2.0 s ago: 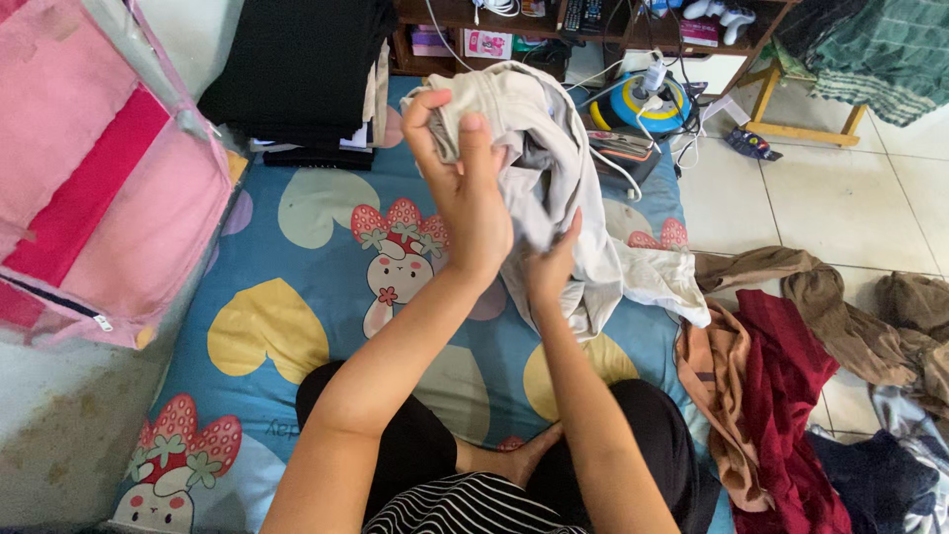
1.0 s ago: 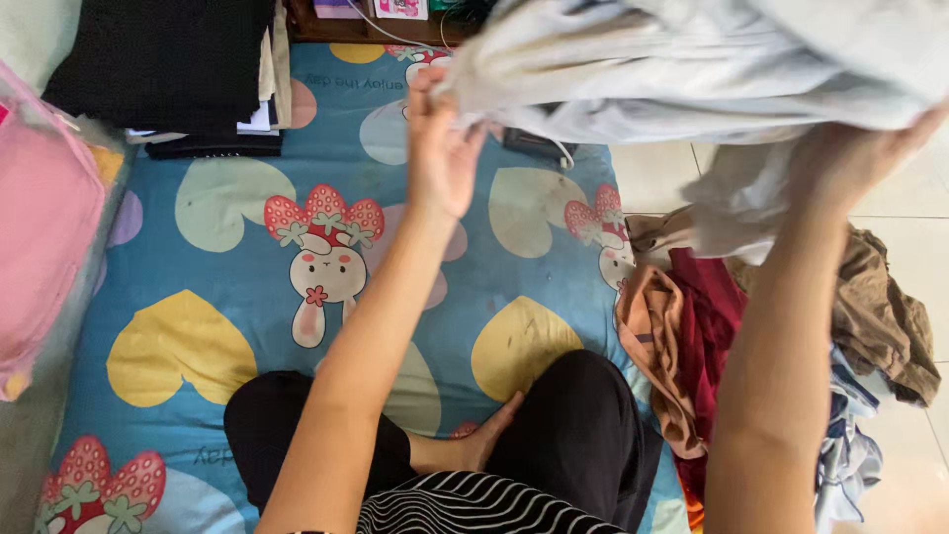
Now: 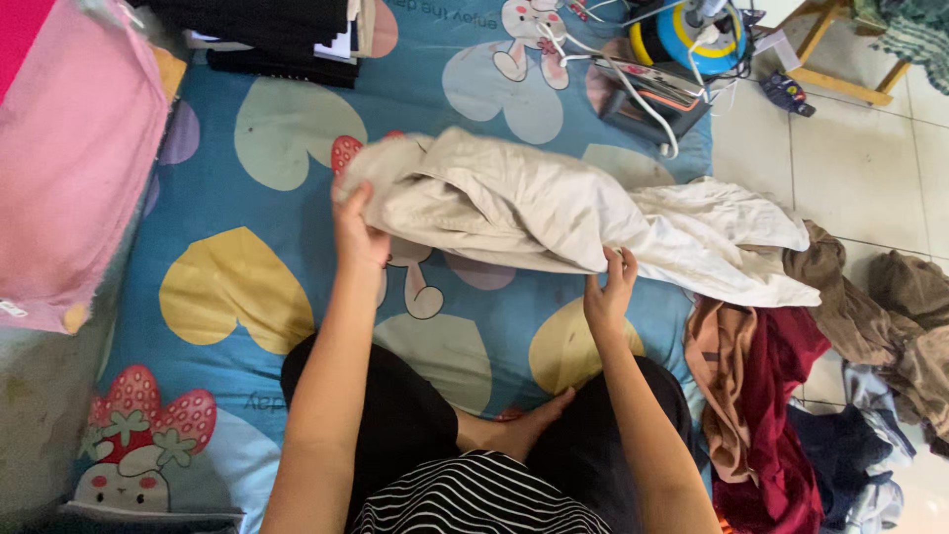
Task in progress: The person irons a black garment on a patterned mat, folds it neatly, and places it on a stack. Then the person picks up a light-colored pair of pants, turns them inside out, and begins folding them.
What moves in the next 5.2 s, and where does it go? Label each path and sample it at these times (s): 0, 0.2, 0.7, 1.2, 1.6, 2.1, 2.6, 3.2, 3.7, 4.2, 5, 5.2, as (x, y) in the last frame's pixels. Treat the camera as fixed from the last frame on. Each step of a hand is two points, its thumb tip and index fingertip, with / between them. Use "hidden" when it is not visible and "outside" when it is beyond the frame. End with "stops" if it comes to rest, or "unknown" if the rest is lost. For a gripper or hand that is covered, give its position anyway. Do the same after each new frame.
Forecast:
cream-colored pants: (571, 215) (517, 187) (505, 209) (524, 216) (521, 200) (518, 186) (501, 197) (460, 191) (430, 199) (425, 201) (449, 194) (433, 197)
left hand: (366, 185)/(353, 164) (268, 158)/(246, 137) (411, 222)/(413, 189) (458, 259)/(463, 219) (556, 272)/(533, 214) (485, 122)/(474, 101) (489, 180)/(492, 151) (407, 198)/(393, 154) (359, 191)/(344, 158) (489, 262)/(490, 224) (449, 209)/(459, 191) (417, 174)/(428, 147)
right hand: (592, 269)/(605, 248) (539, 251)/(553, 225) (506, 278)/(509, 252) (660, 301)/(677, 287) (581, 258)/(587, 244) (605, 253)/(606, 236) (639, 247)/(640, 241) (615, 235)/(638, 225) (553, 263)/(561, 256) (692, 278)/(708, 272) (691, 265)/(693, 275) (679, 270)/(696, 264)

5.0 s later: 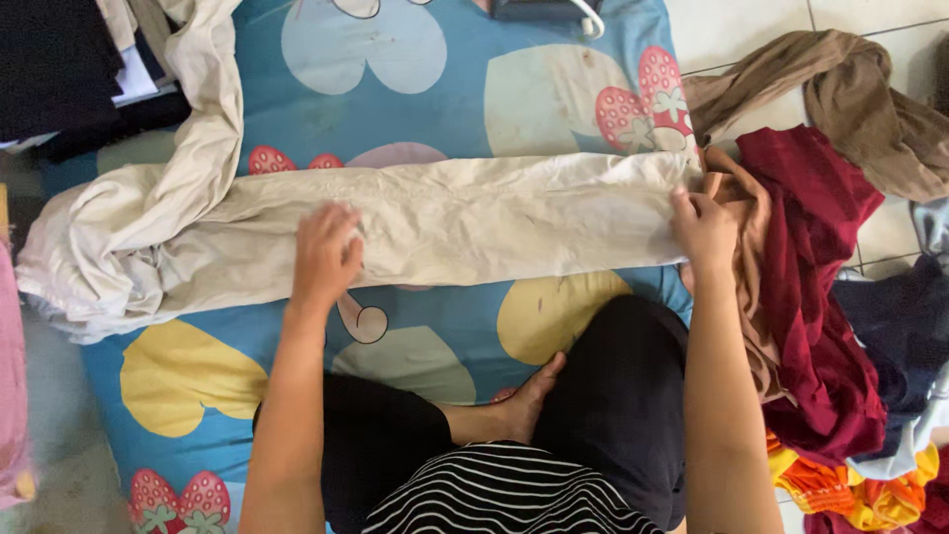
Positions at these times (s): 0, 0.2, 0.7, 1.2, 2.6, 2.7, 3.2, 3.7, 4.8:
cream-colored pants: (348, 223) (336, 228) (328, 223) (329, 185) (296, 219) (297, 216) (293, 218) (275, 214) (303, 213)
left hand: (356, 241)/(359, 214) (310, 205)/(308, 168) (275, 181)/(266, 173) (274, 202)/(259, 183) (326, 265)/(325, 265) (317, 271)/(314, 269) (318, 265)/(320, 266) (332, 267)/(338, 266) (415, 258)/(419, 254)
right hand: (677, 193)/(686, 200) (666, 200)/(688, 183) (704, 131)/(708, 117) (687, 151)/(697, 133) (488, 197)/(483, 190) (431, 191)/(428, 186) (306, 158)/(302, 145) (292, 150)/(305, 135) (404, 148)/(418, 141)

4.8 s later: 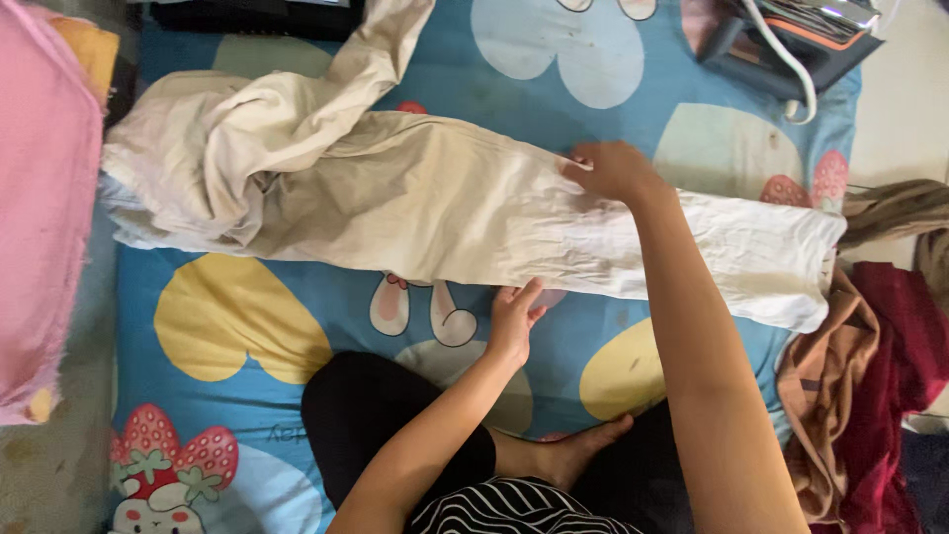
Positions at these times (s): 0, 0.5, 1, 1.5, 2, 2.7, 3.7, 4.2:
cream-colored pants: (430, 197) (424, 200) (428, 206) (446, 216) (428, 209) (447, 219) (474, 204) (474, 210)
left hand: (533, 280)/(532, 275) (558, 282)/(558, 289) (593, 296)/(589, 288) (598, 302)/(600, 311) (588, 285)/(587, 285) (571, 279)/(576, 314) (685, 236)/(696, 184) (677, 229)/(687, 181)
right hand: (564, 165)/(575, 161) (600, 175)/(610, 170) (656, 206)/(665, 182) (710, 210)/(725, 195) (795, 298)/(821, 301) (805, 319)/(831, 310) (825, 208)/(868, 194) (756, 249)/(790, 206)

